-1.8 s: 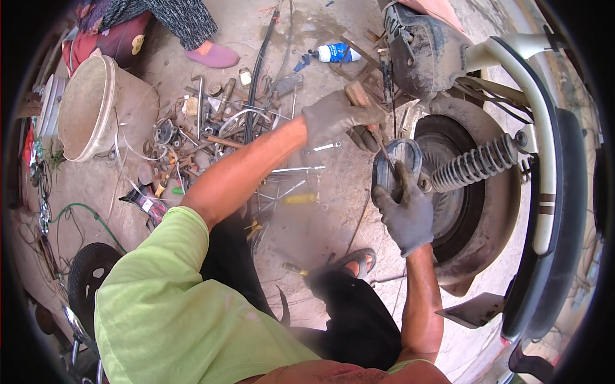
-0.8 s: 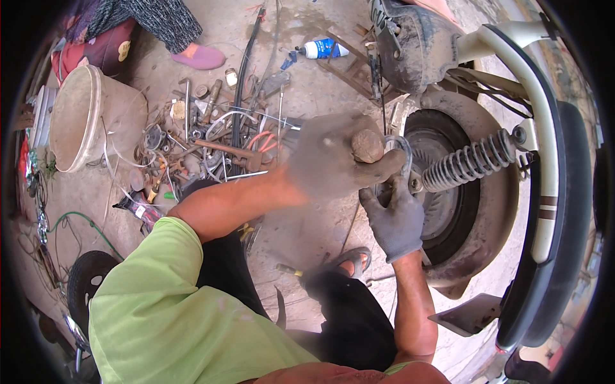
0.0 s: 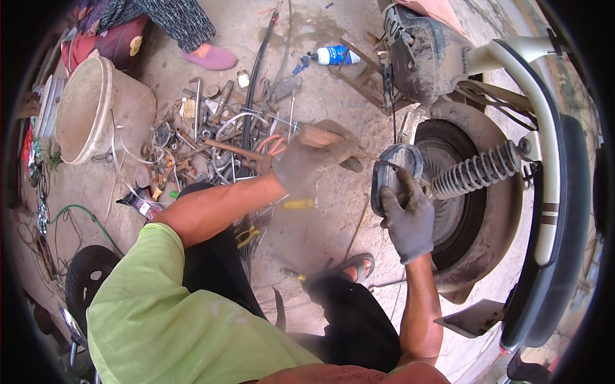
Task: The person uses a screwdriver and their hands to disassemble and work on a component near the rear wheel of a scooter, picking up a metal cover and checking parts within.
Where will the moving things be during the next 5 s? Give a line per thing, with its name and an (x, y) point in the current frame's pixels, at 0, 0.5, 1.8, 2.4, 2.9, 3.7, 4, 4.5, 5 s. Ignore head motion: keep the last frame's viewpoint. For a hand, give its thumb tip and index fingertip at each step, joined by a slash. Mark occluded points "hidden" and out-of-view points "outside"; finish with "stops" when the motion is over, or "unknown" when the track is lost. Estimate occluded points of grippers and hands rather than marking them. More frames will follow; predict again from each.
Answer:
wooden-handled screwdriver: (338, 145) (345, 140) (335, 168) (345, 243) stops
left hand: (348, 146)/(353, 143) (355, 147)/(359, 147) (337, 178)/(331, 176) (385, 167)/(381, 174) (382, 170)/(375, 172) (381, 170)/(375, 175) (380, 182)/(377, 186) stops
right hand: (384, 191)/(398, 174) (394, 174)/(400, 173) (387, 196)/(392, 191) (383, 210)/(388, 203) (383, 211)/(389, 204) (382, 205)/(387, 199) stops

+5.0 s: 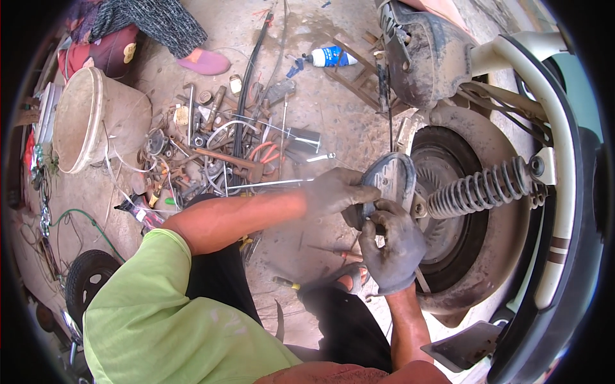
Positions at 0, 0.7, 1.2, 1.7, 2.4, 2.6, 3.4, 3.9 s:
left hand: (374, 195)/(371, 198) (374, 194)/(372, 197) (374, 193)/(371, 199) (382, 193)/(380, 197) (387, 196)/(385, 198) (389, 198)/(388, 200) (389, 196)/(386, 198) (387, 194)/(381, 199)
right hand: (374, 222)/(378, 216) (375, 223)/(378, 217) (374, 224)/(378, 217) (388, 218)/(395, 210) (397, 184)/(403, 182) (400, 178)/(406, 173) (400, 181)/(403, 174) (323, 261)/(321, 252)

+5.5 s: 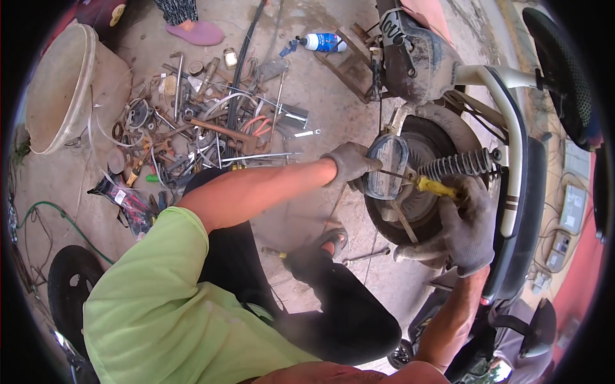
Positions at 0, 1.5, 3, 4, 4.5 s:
yellow-handled screwdriver: (426, 184) (427, 169) (428, 161) stops
right hand: (451, 202)/(450, 185) (451, 183)/(449, 168) (447, 162)/(459, 141) (449, 159)/(465, 138) (448, 157)/(462, 137)

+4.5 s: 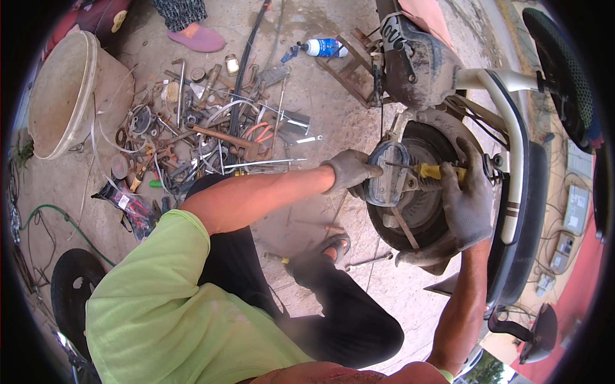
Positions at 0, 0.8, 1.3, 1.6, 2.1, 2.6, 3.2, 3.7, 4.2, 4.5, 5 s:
left hand: (380, 174)/(376, 177) (379, 175)/(374, 177) (382, 173)/(376, 177) (383, 173)/(375, 175) (383, 172)/(375, 173) (383, 172)/(375, 174) (380, 156)/(374, 167) (375, 153)/(370, 165) (371, 152)/(367, 162) stops
right hand: (448, 164)/(464, 143) (445, 174)/(456, 153) (448, 167)/(459, 154) (450, 162)/(464, 150) (447, 169)/(462, 151) (447, 168)/(462, 150) (445, 170)/(460, 148) (444, 171)/(456, 162) (450, 159)/(455, 157) (445, 175)/(452, 166) (440, 175)/(444, 178)

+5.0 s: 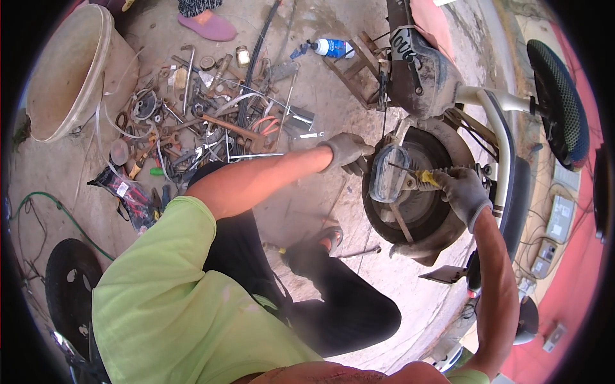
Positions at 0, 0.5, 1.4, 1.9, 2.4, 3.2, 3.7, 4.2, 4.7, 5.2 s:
yellow-handled screwdriver: (425, 176) (425, 175) (423, 172) (421, 174) (422, 175) (421, 182) (421, 171) (423, 174) (422, 208) (418, 205)
left hand: (371, 150)/(368, 158) (370, 153)/(366, 161) (369, 149)/(365, 157) (368, 154)/(364, 162) (384, 165)/(380, 170) (383, 176)/(382, 172) (382, 175)/(380, 172) (385, 174)/(382, 172) (383, 178)/(378, 181) (384, 176)/(378, 182)
right hand: (435, 177)/(438, 179) (437, 182)/(444, 178) (426, 175)/(436, 169) (442, 186)/(432, 168) (435, 187)/(431, 173) (427, 186)/(427, 182) (428, 177)/(433, 172) (425, 174)/(434, 175) (428, 214)/(432, 210) (426, 214)/(428, 205)

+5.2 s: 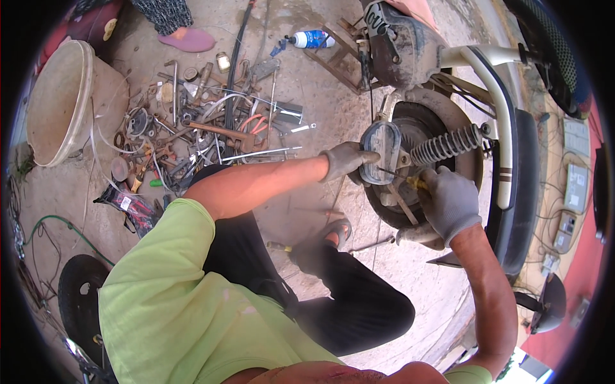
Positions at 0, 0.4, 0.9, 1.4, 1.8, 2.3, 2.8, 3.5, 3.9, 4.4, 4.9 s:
right hand: (426, 191)/(427, 181) (422, 188)/(421, 177) (438, 194)/(425, 169) (426, 183)/(424, 181) (427, 201)/(421, 179) (425, 203)/(430, 174) (429, 191)/(427, 171) (430, 204)/(431, 176) (427, 182)/(429, 172) (431, 184)/(434, 178) (434, 188)/(437, 172)

